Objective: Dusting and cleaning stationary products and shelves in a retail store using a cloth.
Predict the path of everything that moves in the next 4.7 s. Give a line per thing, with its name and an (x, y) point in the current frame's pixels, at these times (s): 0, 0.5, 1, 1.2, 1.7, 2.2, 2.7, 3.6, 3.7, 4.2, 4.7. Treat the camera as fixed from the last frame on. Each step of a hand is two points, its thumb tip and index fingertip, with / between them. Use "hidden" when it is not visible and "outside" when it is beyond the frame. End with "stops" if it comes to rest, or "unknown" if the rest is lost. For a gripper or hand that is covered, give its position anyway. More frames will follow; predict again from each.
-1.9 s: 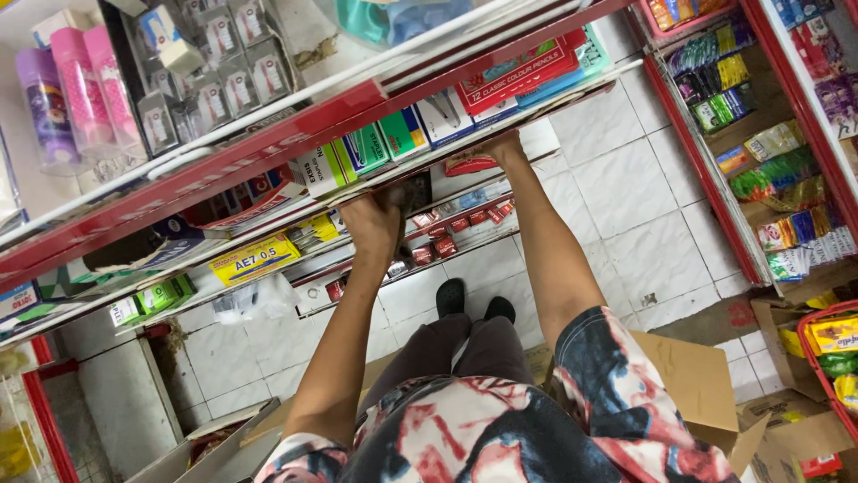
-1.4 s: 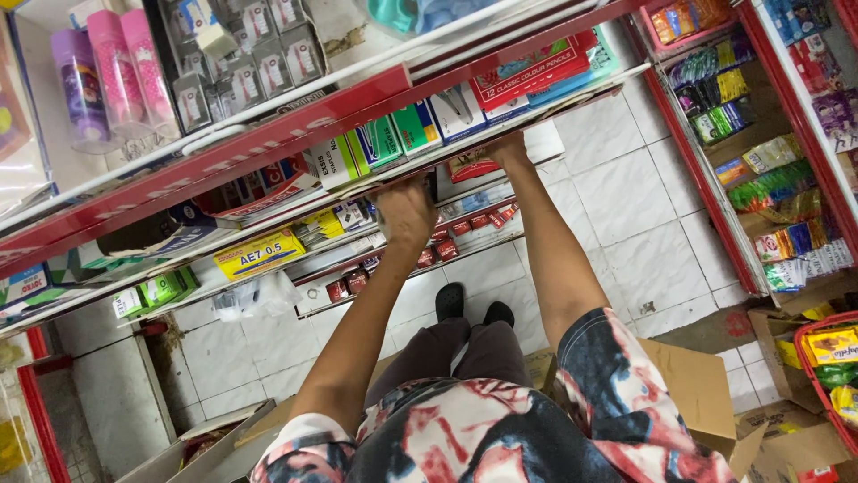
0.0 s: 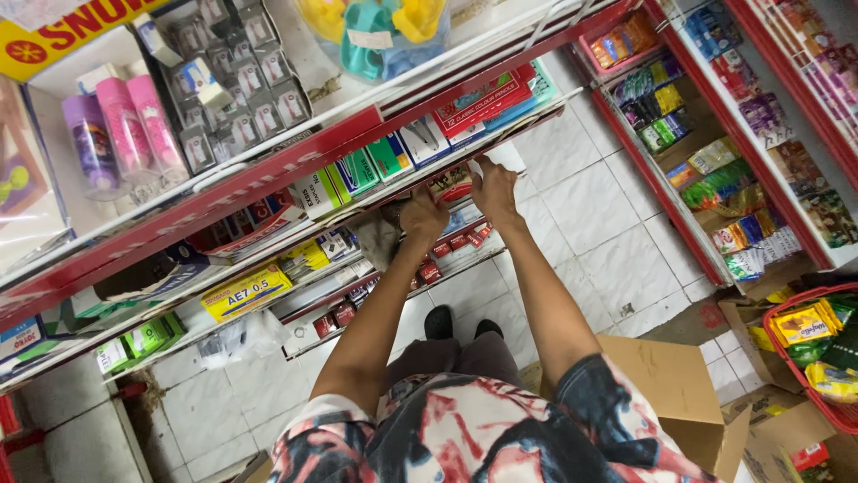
red colour pencil packs with blue picture: (480, 99) (480, 99) (469, 103) (484, 105) (535, 196) (561, 228) (575, 231) (594, 210) (588, 211) (569, 177) (479, 152)
red box with dark picture: (452, 184) (463, 168) stops
left hand: (439, 202)/(430, 198) (472, 182)/(461, 144) (468, 128)/(447, 124) (495, 134)/(454, 117) (569, 215)/(517, 191) (585, 246)/(563, 225) (594, 248)/(572, 224) (547, 201)/(560, 202) (546, 201)/(561, 201) (529, 196)/(517, 196) (418, 179)/(405, 182)
right hand: (476, 175)/(474, 161) (531, 74)/(550, 60) (512, 83)/(514, 79) (532, 87)/(542, 67) (606, 219)/(603, 176) (629, 246)/(617, 209) (633, 236)/(618, 208) (608, 229)/(644, 198) (599, 232)/(628, 209) (580, 193)/(600, 166) (493, 139)/(488, 118)

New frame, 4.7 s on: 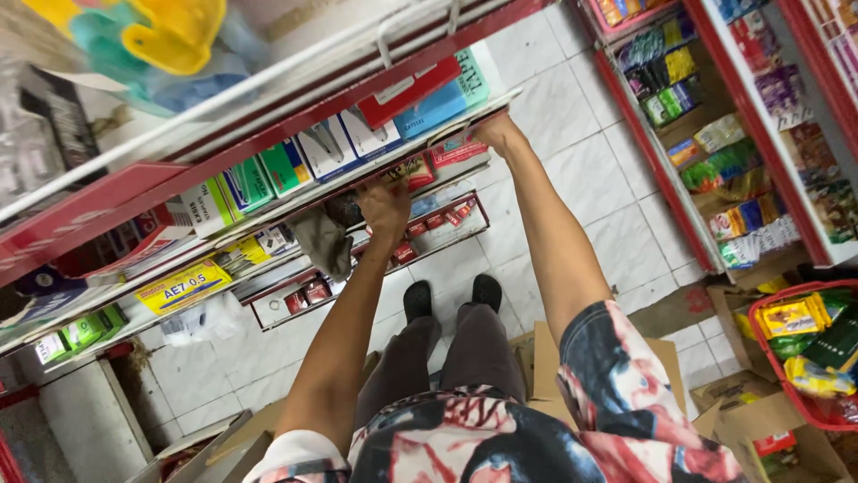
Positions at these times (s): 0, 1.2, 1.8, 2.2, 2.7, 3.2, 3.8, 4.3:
grey dusting cloth: (322, 239) (322, 239) (322, 239) (345, 197) (360, 213) (434, 274) (452, 272) (459, 270)
small black box: (345, 209) (345, 209) (345, 209) (345, 209) (345, 209) (345, 209) (380, 185) (375, 175)
left hand: (383, 181)/(367, 185) (412, 177)/(403, 185) (418, 182)/(407, 176) (372, 209)/(362, 188) (357, 224)/(353, 220) (395, 246)/(390, 234) (383, 185)/(377, 183) (392, 189)/(371, 168)
right hand: (473, 134)/(469, 109) (483, 118)/(480, 119) (488, 127)/(486, 117) (507, 146)/(507, 121) (425, 244)/(421, 217) (433, 283)/(435, 261) (456, 287)/(459, 264) (465, 286)/(469, 263)

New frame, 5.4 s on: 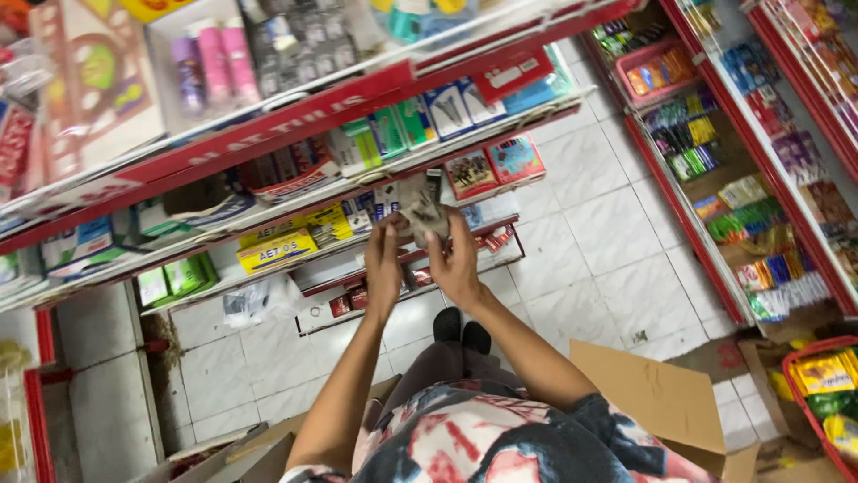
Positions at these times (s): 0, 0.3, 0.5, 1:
grey dusting cloth: (422, 208) (376, 178) (352, 166) (416, 270)
small black box: (399, 224) (350, 236) (329, 229) (402, 289)
left hand: (390, 226)/(398, 213) (345, 237)/(340, 203) (333, 238)/(331, 201) (406, 296)/(394, 270)
right hand: (426, 231)/(430, 210) (372, 232)/(350, 224) (352, 212)/(328, 209) (415, 291)/(417, 274)

